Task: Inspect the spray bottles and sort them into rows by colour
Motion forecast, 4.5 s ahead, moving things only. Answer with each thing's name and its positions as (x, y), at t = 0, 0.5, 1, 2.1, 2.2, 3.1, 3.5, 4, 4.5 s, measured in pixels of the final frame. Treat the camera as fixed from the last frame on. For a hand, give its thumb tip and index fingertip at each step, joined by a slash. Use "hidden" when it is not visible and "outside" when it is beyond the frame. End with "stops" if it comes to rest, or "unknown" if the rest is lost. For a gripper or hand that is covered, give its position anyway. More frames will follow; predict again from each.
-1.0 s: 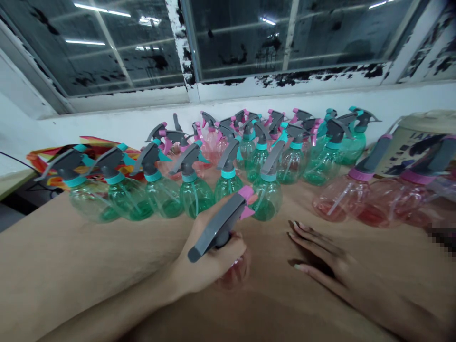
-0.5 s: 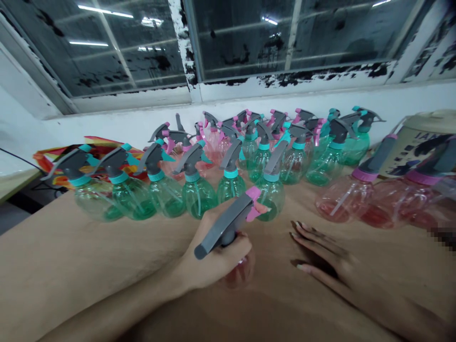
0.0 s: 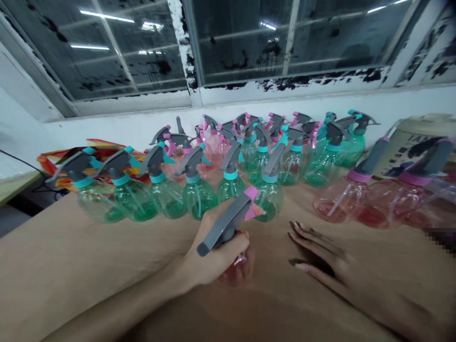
pink spray bottle with grey trigger head: hidden (245, 250) (323, 250) (307, 188) stops
pink spray bottle with grey trigger head: (346, 190) (346, 190) (346, 190) (346, 190) (346, 190) (353, 202) (300, 249) (232, 255) (241, 248)
right hand: (303, 266)/(292, 233) (276, 289)/(272, 242) (300, 271)/(308, 240) (322, 199)/(334, 181) (351, 193)/(353, 189) (358, 201)/(371, 191) (298, 269)/(313, 251) (234, 290)/(239, 241) (272, 260)/(261, 241)

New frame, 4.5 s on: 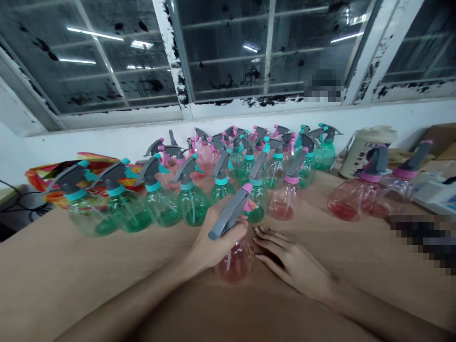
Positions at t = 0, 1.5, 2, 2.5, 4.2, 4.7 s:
right hand: (263, 257)/(252, 241) (273, 265)/(260, 240) (274, 265)/(261, 240) (275, 268)/(262, 241) (274, 262)/(261, 237) (274, 262)/(261, 238)

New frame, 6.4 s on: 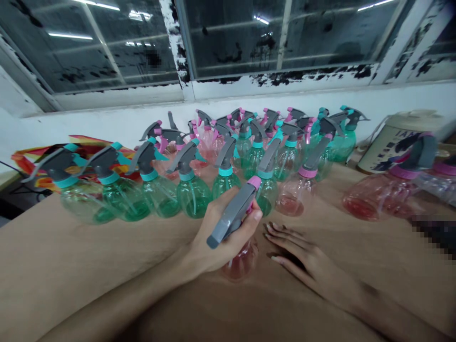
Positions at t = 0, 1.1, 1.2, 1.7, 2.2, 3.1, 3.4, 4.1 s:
pink spray bottle with grey trigger head: (238, 239) (330, 253) (351, 247) (357, 196) (341, 181) stops
pink spray bottle with grey trigger head: (385, 186) (385, 186) (385, 186) (385, 186) (385, 186) (384, 181) (378, 195) (346, 266)
left hand: (258, 213)/(255, 217) (375, 261)/(345, 196) (364, 264)/(338, 202) (285, 251)/(295, 239) (288, 258)/(301, 253) (284, 259)/(299, 252) (286, 259)/(300, 254) (373, 284)/(363, 219)
right hand: (279, 260)/(265, 234) (319, 280)/(318, 240) (343, 270)/(340, 233) (352, 203)/(364, 180) (335, 187)/(349, 170) (381, 179)/(389, 172) unknown

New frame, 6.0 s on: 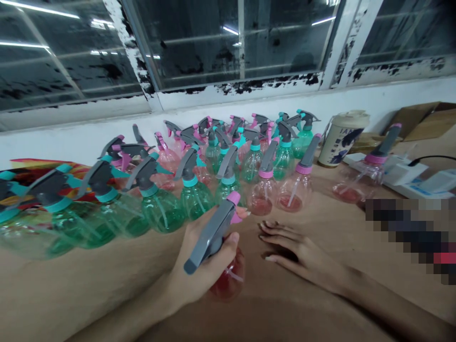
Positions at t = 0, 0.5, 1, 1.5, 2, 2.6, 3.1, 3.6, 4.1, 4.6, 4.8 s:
right hand: (271, 261)/(259, 240) (272, 259)/(260, 236) (273, 256)/(260, 236) (274, 255)/(261, 237) (277, 249)/(265, 237) (278, 253)/(266, 241) (279, 249)/(268, 238) (278, 249)/(268, 241) (278, 248)/(268, 239) (279, 247)/(272, 242) (279, 247)/(272, 242)

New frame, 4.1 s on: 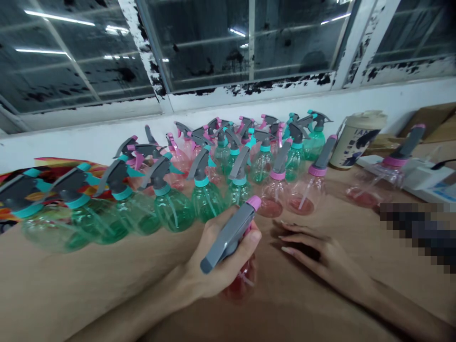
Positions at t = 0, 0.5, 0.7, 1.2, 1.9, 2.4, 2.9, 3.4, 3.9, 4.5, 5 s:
pink spray bottle with grey trigger head: (236, 258) (237, 255) (237, 255) (237, 256) (237, 254) (238, 254) (293, 257) (378, 213) (351, 182) (346, 176) (346, 176)
left hand: (251, 232)/(255, 238) (254, 233)/(261, 222) (254, 233)/(262, 218) (253, 232)/(259, 235) (257, 235)/(261, 221) (264, 240)/(262, 213) (334, 261)/(311, 205) (286, 258)/(294, 237) (282, 257)/(294, 243) (280, 256)/(291, 242) (280, 253)/(289, 240)
right hand: (290, 251)/(279, 241) (291, 249)/(284, 244) (292, 249)/(283, 244) (292, 250)/(284, 246) (292, 249)/(284, 243) (279, 274)/(272, 238) (271, 296)/(271, 248) (368, 226)/(376, 198) (349, 188)/(354, 177) (401, 170)/(399, 169) (379, 154)/(378, 160)

